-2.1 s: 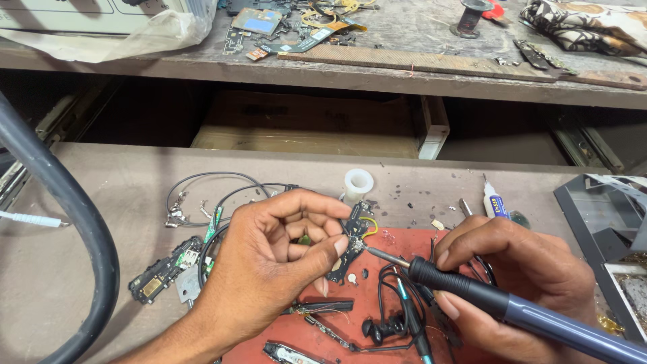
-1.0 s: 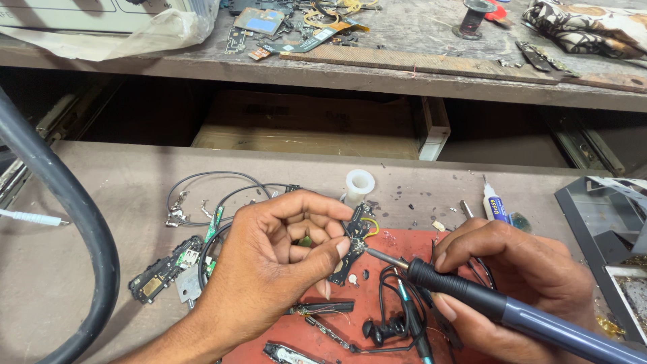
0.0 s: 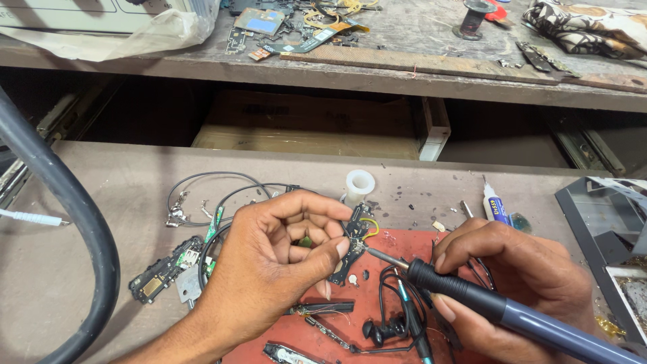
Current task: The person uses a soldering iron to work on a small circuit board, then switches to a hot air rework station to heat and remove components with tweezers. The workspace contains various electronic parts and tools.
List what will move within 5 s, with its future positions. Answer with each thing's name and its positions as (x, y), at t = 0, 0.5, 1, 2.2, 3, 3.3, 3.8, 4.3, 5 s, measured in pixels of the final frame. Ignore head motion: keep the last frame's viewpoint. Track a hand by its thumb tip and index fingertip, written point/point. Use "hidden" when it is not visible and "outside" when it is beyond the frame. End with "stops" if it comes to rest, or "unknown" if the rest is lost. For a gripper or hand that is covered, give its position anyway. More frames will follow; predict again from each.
small dark circuit board: (352, 243) (352, 243) (352, 242) (356, 235) (362, 234) (363, 229) (358, 230) (354, 224) (348, 230)
left hand: (343, 247)/(348, 220) (341, 248)/(347, 220) (343, 248)/(348, 218) (337, 243)/(350, 218) (344, 246)/(350, 213) (349, 259)/(353, 203) (346, 267)/(352, 192) (345, 259)/(352, 190) (334, 232)/(342, 209)

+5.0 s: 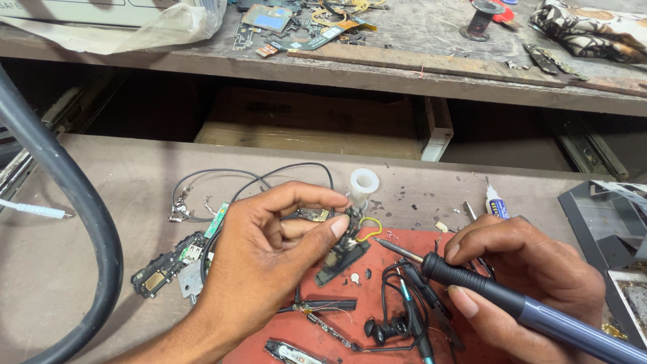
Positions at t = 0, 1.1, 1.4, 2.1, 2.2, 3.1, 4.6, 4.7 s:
blue and black soldering iron: (520, 306) (519, 304) (516, 303) (517, 303) (517, 303) (515, 306) (497, 287) (501, 287)
small dark circuit board: (352, 227) (349, 231) (354, 231) (353, 225) (351, 223) (349, 241) (360, 265) (360, 265)
looped black cable: (249, 184) (246, 181) (248, 181) (247, 183) (247, 183) (234, 184) stops
left hand: (338, 229)/(346, 205) (329, 248)/(353, 195) (341, 254)/(362, 189) (347, 257)/(361, 195) (345, 250)/(357, 196) (336, 236)/(348, 205) (352, 253)/(355, 232) (350, 251)/(356, 218)
right hand: (463, 288)/(458, 257) (460, 288)/(455, 257) (457, 287)/(454, 257) (458, 286)/(454, 254) (459, 287)/(454, 256) (455, 291)/(451, 259) (459, 310)/(422, 243) (465, 300)/(433, 241)

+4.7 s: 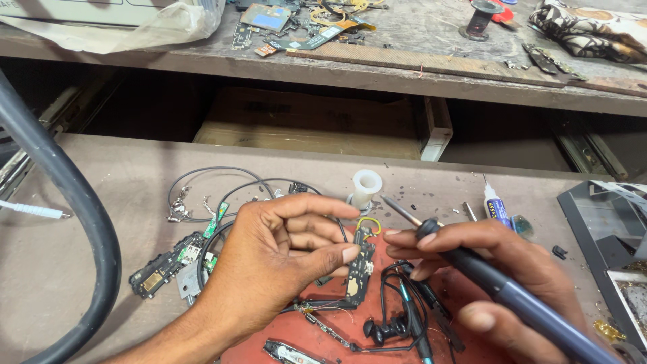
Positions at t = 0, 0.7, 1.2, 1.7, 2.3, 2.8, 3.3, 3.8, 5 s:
blue and black soldering iron: (500, 288) (517, 309) (501, 314) (495, 313) stops
small dark circuit board: (360, 266) (359, 250) (358, 251) (357, 253) stops
left hand: (351, 252)/(357, 219) (344, 237)/(351, 207) (341, 236)/(345, 212) (341, 235)/(344, 215) (344, 238)/(347, 217) (345, 241)/(348, 220) (344, 239)/(349, 223) (346, 238)/(348, 222) (341, 235)/(343, 222)
right hand: (464, 302)/(433, 243) (465, 296)/(445, 261) (443, 299)/(444, 268) stops

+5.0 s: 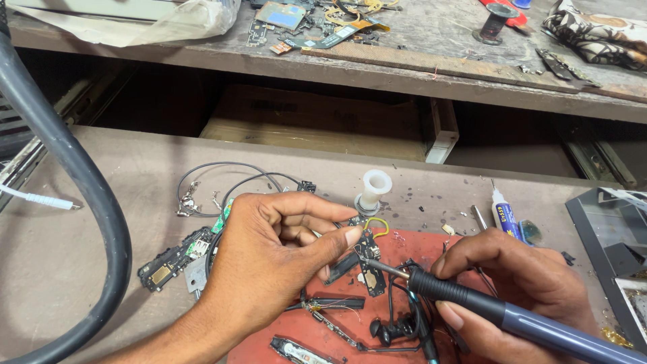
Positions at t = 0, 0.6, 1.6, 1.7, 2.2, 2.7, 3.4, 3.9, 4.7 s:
blue and black soldering iron: (502, 314) (498, 309) (495, 309) (496, 308) (498, 307) (499, 308) (538, 288) (513, 305) (491, 296)
small dark circuit board: (369, 258) (365, 256) (364, 257) (365, 257) (365, 258) (364, 257) (370, 262) (382, 270) (395, 288)
left hand: (351, 237)/(353, 224) (351, 235)/(353, 224) (351, 234)/(355, 224) (350, 235)/(355, 225) (350, 235)/(355, 225) (349, 235)/(354, 225) (353, 239)/(358, 225) (357, 239)/(366, 225) (369, 254)/(373, 220)
right hand: (449, 304)/(450, 273) (446, 305)/(441, 275) (444, 308)/(439, 280) (445, 304)/(445, 273) (448, 307)/(441, 277) (451, 305)/(447, 273) (499, 271)/(462, 247) (442, 302)/(443, 273) (423, 356)/(428, 250)

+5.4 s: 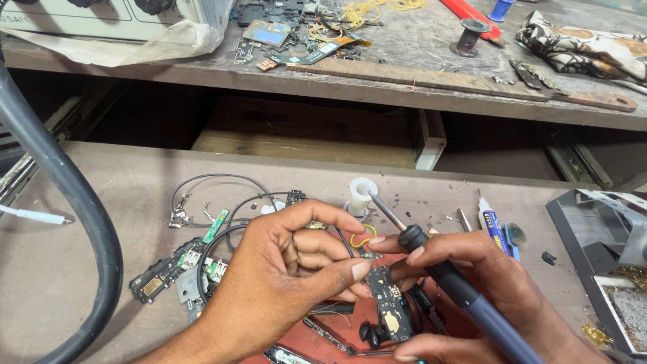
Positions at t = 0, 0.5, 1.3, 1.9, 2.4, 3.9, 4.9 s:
blue and black soldering iron: (473, 302) (484, 294) (498, 279) (506, 286) (500, 295) (508, 293) (507, 286)
small dark circuit board: (387, 299) (397, 290) (408, 273) (411, 276) (404, 281) (383, 283) (395, 266)
looped black cable: (238, 206) (236, 204) (236, 197) (227, 226) stops
left hand: (360, 270)/(361, 235) (349, 251)/(353, 213) (265, 253)/(267, 202) (324, 236)/(301, 238) (368, 285)/(373, 212) (363, 292)/(394, 242) (353, 260)/(361, 267)
right hand: (412, 353)/(416, 265) (413, 351)/(427, 247) (415, 327)/(448, 223) (413, 337)/(458, 227) (415, 339)/(451, 240) (436, 326)/(455, 245) (439, 273)/(459, 237)

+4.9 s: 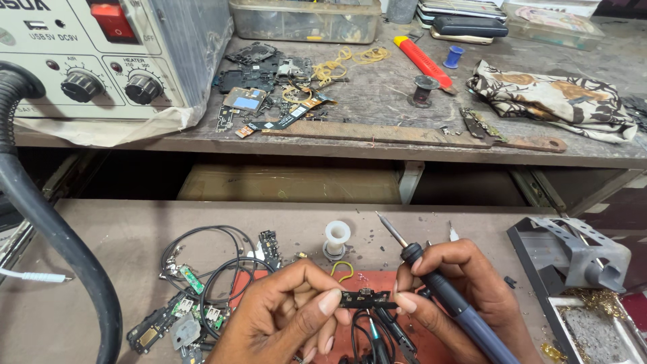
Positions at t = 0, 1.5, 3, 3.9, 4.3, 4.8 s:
blue and black soldering iron: (461, 312) (463, 310) (615, 325) (561, 326) (554, 323) (530, 294)
small dark circuit board: (366, 299) (362, 293) (401, 278) (427, 286) (424, 282) (411, 282)
left hand: (329, 298)/(337, 302) (326, 292)/(342, 276) (363, 300)/(376, 274) (376, 309)/(394, 280) (375, 307)/(393, 278) (363, 306)/(380, 278)
right hand: (406, 302)/(420, 270) (405, 306)/(417, 269) (623, 293)/(571, 266) (570, 307)/(539, 261) (565, 303)/(508, 260) (616, 309)/(549, 264)

